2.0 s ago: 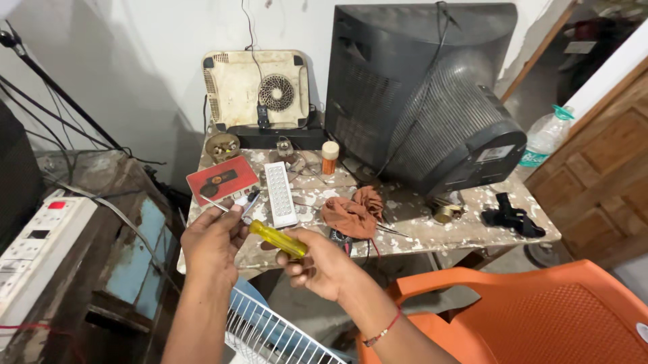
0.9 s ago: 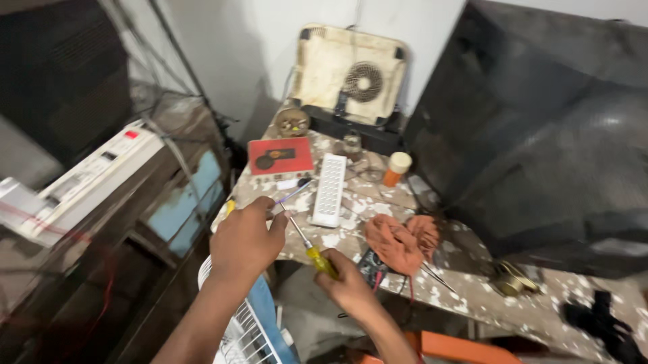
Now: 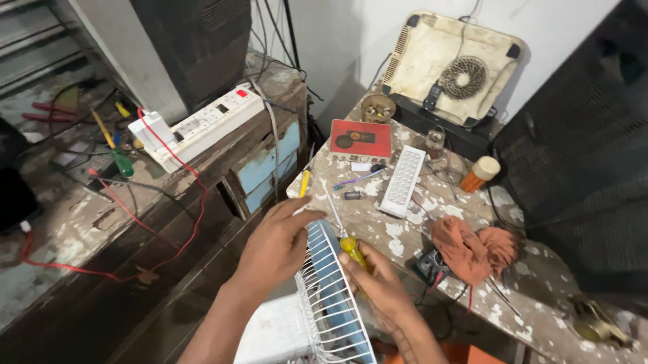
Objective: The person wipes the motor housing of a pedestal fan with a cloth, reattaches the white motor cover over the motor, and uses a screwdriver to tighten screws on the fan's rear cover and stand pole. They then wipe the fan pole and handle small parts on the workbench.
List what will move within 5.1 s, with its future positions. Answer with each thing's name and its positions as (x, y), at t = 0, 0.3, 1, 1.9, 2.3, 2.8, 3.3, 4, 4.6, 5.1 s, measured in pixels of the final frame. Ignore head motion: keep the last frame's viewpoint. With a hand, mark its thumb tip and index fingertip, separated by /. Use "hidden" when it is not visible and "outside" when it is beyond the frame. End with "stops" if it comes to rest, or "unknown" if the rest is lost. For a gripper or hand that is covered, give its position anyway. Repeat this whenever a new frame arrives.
yellow-handled screwdriver: (346, 241) (347, 242) (338, 241) (363, 241) (372, 237) (387, 250) (453, 350) (325, 354) outside outside
white pedestal fan with blue blades: (314, 313) (313, 318) (297, 297) (310, 282) (308, 267) (292, 280) (298, 319) (312, 319) (295, 322) (319, 276)
left hand: (308, 225)/(323, 212) (327, 226)/(316, 219) (302, 228)/(304, 220) (314, 214)/(309, 218) (316, 210)/(309, 217) (275, 201)/(273, 210) (263, 225)/(253, 203) (287, 316)/(282, 285) outside/(232, 358) (293, 348)/(285, 316)
right hand: (343, 258)/(338, 254) (343, 264)/(339, 253) (334, 256)/(332, 264) (360, 254)/(363, 257) (370, 254)/(371, 254) (384, 267)/(384, 266) (433, 358)/(441, 359) outside/(335, 356) outside outside

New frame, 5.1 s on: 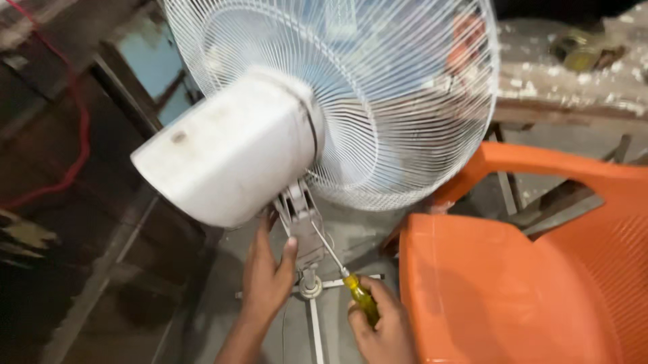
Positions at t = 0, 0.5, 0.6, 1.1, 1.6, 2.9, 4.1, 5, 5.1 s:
yellow-handled screwdriver: (350, 280) (342, 284) (338, 284) (316, 284) (315, 293) (317, 288) (319, 294) stops
white pedestal fan with blue blades: (289, 147) (293, 134) (294, 127) (289, 120) (282, 130) (290, 122) stops
left hand: (292, 241)/(266, 213) (296, 230)/(283, 205) (295, 231)/(284, 205) (290, 222)/(279, 199) (287, 224)/(281, 202) (296, 221)/(282, 203) (292, 236)/(277, 211) (290, 234)/(278, 205) (291, 233)/(278, 205)
right hand: (356, 305)/(356, 284) (345, 305)/(351, 277) (343, 306)/(349, 277) (315, 305)/(312, 287) (316, 303)/(321, 284) (320, 307)/(322, 290) (327, 303)/(340, 284) (319, 307)/(333, 296) (317, 314)/(332, 302)

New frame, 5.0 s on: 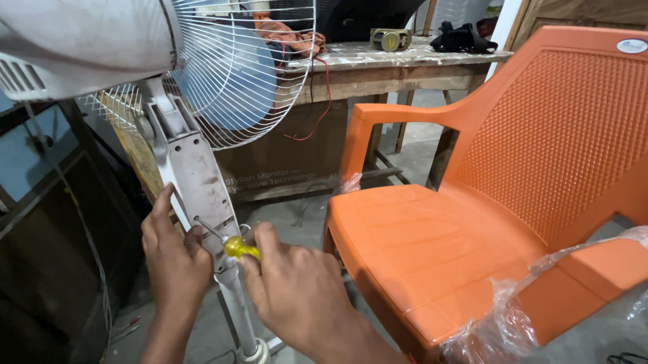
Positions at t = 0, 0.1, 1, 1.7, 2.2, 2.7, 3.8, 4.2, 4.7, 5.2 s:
yellow-handled screwdriver: (234, 246) (232, 246) (243, 252) (236, 249) (242, 251) (240, 257) (253, 249) (261, 261) (265, 253) (262, 241)
white pedestal fan with blue blades: (162, 101) (163, 102) (169, 104) (169, 104) (169, 104) (173, 103) (177, 104) (176, 103) (174, 107) (184, 143)
left hand: (193, 234)/(167, 187) (194, 233)/(167, 187) (199, 231)/(170, 185) (199, 230)/(171, 186) (199, 231)/(171, 185) (203, 226)/(173, 193) (202, 231)/(219, 222) (198, 229)/(221, 217) (200, 232)/(165, 222) (204, 219)/(169, 190)
right hand: (243, 261)/(259, 246) (242, 271)/(259, 249) (259, 265)/(268, 240) (245, 271)/(257, 235) (256, 271)/(271, 226) (250, 274)/(274, 227) (274, 264)/(284, 238) (287, 271)/(291, 253) (284, 258)/(279, 258) (280, 253)/(280, 240)

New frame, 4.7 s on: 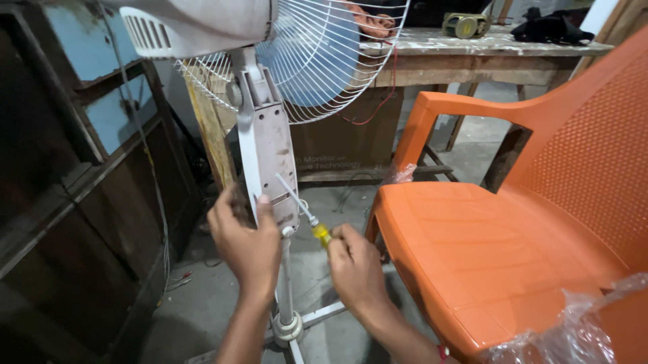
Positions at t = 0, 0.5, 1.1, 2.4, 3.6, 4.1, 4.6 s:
yellow-handled screwdriver: (319, 229) (318, 216) (326, 218) (307, 221) (304, 208) (304, 221) (304, 236)
white pedestal fan with blue blades: (253, 79) (255, 113) (253, 107) (249, 80) (257, 84) (259, 107) (259, 107)
left hand: (263, 200)/(233, 186) (265, 188)/(238, 158) (263, 191)/(242, 163) stops
right hand: (337, 235)/(331, 235) (335, 230)/(335, 218) (338, 237)/(341, 218) (324, 218)/(318, 242) (309, 224)/(317, 215) (305, 237)/(318, 216) (296, 217)/(294, 236)

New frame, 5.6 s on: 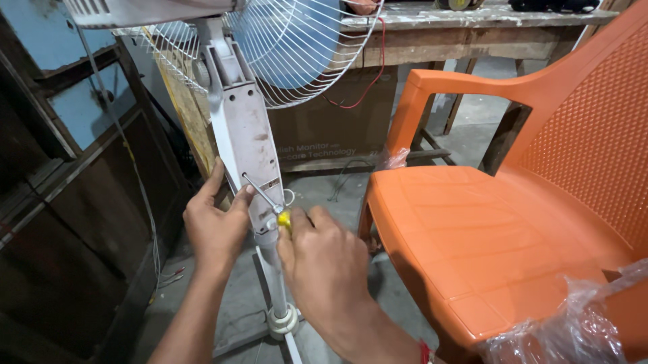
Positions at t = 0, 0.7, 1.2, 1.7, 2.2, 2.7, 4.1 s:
yellow-handled screwdriver: (283, 216) (286, 221) (272, 228) (273, 236) (296, 252) (343, 67) outside
white pedestal fan with blue blades: (225, 61) (224, 61) (215, 67) (222, 80) (222, 104) (217, 10) (217, 10)
left hand: (248, 188)/(218, 160) (248, 190)/(219, 162) (243, 197)/(219, 166) (249, 197)/(226, 165) (243, 216)/(230, 209) outside/(251, 4) outside
right hand: (284, 235)/(295, 229) (290, 239)/(301, 223) (284, 224)/(262, 239) (268, 245)/(277, 232) (311, 253)/(296, 252) (361, 55)/(329, 68) outside

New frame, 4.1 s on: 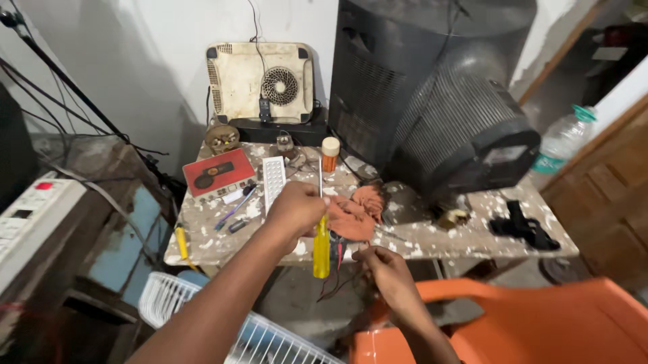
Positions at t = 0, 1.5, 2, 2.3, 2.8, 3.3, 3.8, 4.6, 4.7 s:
yellow-handled screwdriver: (322, 229) (307, 234) (307, 234) hidden hidden hidden hidden hidden hidden
white pedestal fan with blue blades: (253, 339) (253, 339) (253, 339) (253, 339) (253, 339) (250, 341) (239, 353) (274, 299) (276, 299)
orange cloth: (355, 213) (340, 150) (303, 152) (264, 232) (265, 343) outside (219, 357) outside outside
left hand: (327, 201)/(325, 208) (326, 148)/(339, 155) (272, 111)/(291, 112) (247, 190)/(256, 218) (250, 332)/(244, 339) outside outside outside/(254, 358) outside/(260, 358)
right hand: (363, 250)/(354, 259) (357, 159)/(355, 160) (314, 152)/(302, 150) (276, 212)/(270, 212) outside/(285, 329) outside outside/(233, 342) outside outside

